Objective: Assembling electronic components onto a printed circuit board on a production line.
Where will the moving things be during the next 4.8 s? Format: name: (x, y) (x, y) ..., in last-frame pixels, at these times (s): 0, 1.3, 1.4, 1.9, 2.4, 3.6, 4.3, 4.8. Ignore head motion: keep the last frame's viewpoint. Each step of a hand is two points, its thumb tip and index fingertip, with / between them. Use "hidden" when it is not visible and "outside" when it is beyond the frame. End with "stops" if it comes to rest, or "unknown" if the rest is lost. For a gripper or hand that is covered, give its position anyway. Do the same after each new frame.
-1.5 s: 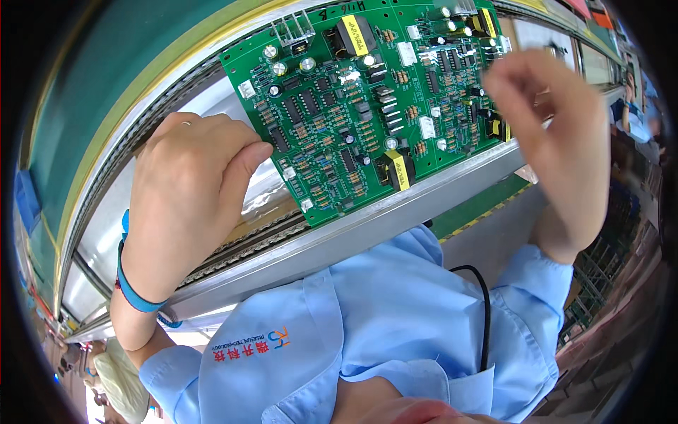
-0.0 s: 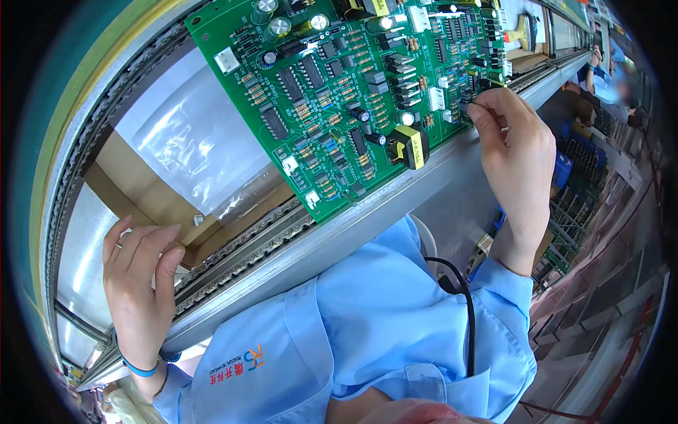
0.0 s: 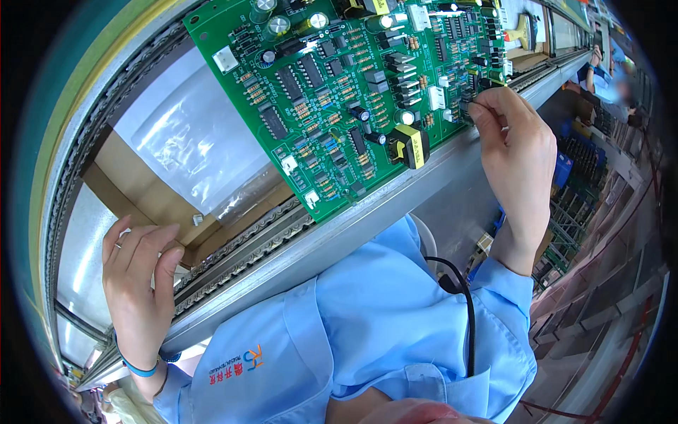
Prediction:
small black electronic component: (465, 107) (469, 107) (468, 106) (468, 104) (469, 102) (466, 100) (467, 106) (421, 35)
left hand: (171, 247)/(168, 236) (164, 245)/(162, 230) (164, 245)/(162, 230) (163, 244)/(159, 227) (162, 244)/(158, 227) (159, 242)/(154, 223) (162, 238)/(158, 223) (171, 242)/(166, 225)
right hand: (477, 106)/(483, 109) (480, 105)/(484, 103) (481, 103)/(485, 103) (476, 106)/(482, 105) (476, 104)/(481, 102) (476, 101)/(480, 98) (479, 103)/(487, 100) (490, 50)/(491, 35)

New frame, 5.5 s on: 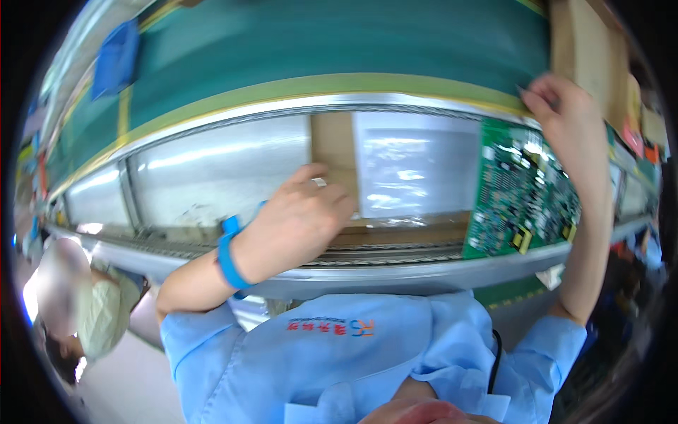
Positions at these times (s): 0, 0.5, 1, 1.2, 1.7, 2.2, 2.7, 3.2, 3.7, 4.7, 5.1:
green printed circuit board: (527, 189) (527, 189) (527, 189) (527, 189) (527, 189) (527, 189) (527, 189) (527, 189) (539, 227) (555, 220) (560, 221)
small black electronic component: (521, 91) (516, 84) (510, 251) (503, 248) (501, 243) (503, 245) (506, 242) (507, 237) hidden hidden hidden
right hand: (531, 95)/(539, 96) (547, 97)/(552, 94) (512, 255)/(518, 253) (507, 252)/(513, 253) (508, 247)/(514, 246) (510, 248)/(515, 250) (513, 246)/(518, 249) (518, 241)/(522, 238) (555, 256)/(559, 247) (566, 235)/(571, 228) (568, 242)/(575, 236)

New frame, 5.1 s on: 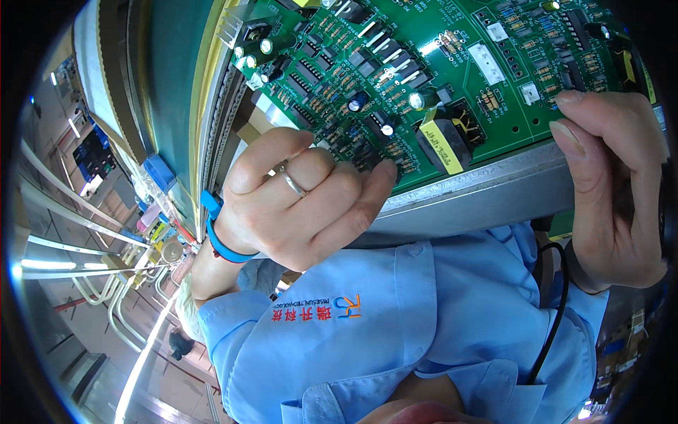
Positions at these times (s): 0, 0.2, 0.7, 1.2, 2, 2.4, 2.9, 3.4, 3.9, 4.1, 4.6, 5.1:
green printed circuit board: (434, 76) (435, 77) (429, 74) (431, 53) (431, 53) (429, 24) hidden hidden hidden hidden hidden hidden
left hand: (347, 179)/(380, 168) (352, 177)/(380, 169) (342, 190)/(369, 167) (318, 179)/(317, 167) (321, 173)/(311, 155) (317, 151)/(321, 131) (399, 78)/(401, 58) (387, 98)/(394, 76) (380, 114)/(386, 96) (382, 115)/(390, 96) (380, 121)/(388, 99) (380, 125)/(387, 100)
right hand: (553, 112)/(556, 83) (564, 120)/(568, 94) (575, 114)/(576, 84) (459, 259)/(474, 228) (551, 155)/(619, 146) (506, 195)/(579, 155) (433, 176)/(428, 154) (500, 140)/(521, 133) (488, 136)/(503, 115) (486, 134)/(505, 118) (480, 135)/(506, 142) (559, 95)/(587, 97)

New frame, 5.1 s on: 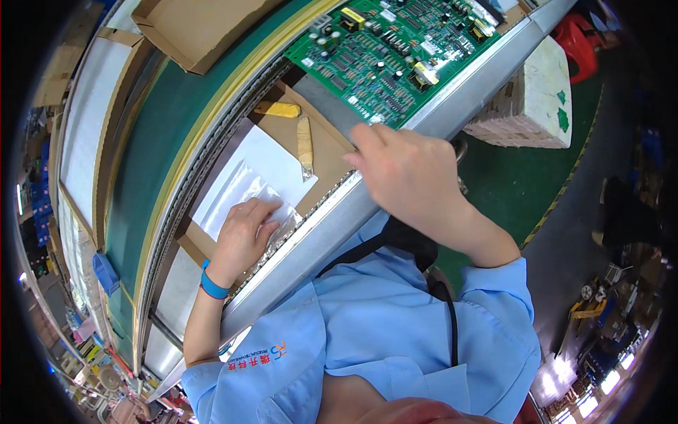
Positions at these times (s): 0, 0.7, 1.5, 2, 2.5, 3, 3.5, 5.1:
green printed circuit board: (400, 51) (435, 11) outside outside outside outside stops
metal crank handwheel: (457, 151) (457, 151) (457, 151) hidden hidden hidden (446, 157) (444, 160)
left hand: (276, 225)/(277, 207) (273, 237)/(274, 217) (254, 250)/(251, 232) (265, 226)/(257, 220) (262, 218)/(255, 211) (250, 244)/(246, 238) (254, 254)/(250, 241) (257, 256)/(251, 242)
right hand: (353, 159)/(367, 150) (397, 109)/(420, 102) (446, 52)/(459, 52) (504, 0)/(512, 9) (461, 19)/(473, 5) (441, 146)/(446, 143) (445, 164)/(448, 157) (452, 175)/(457, 178)

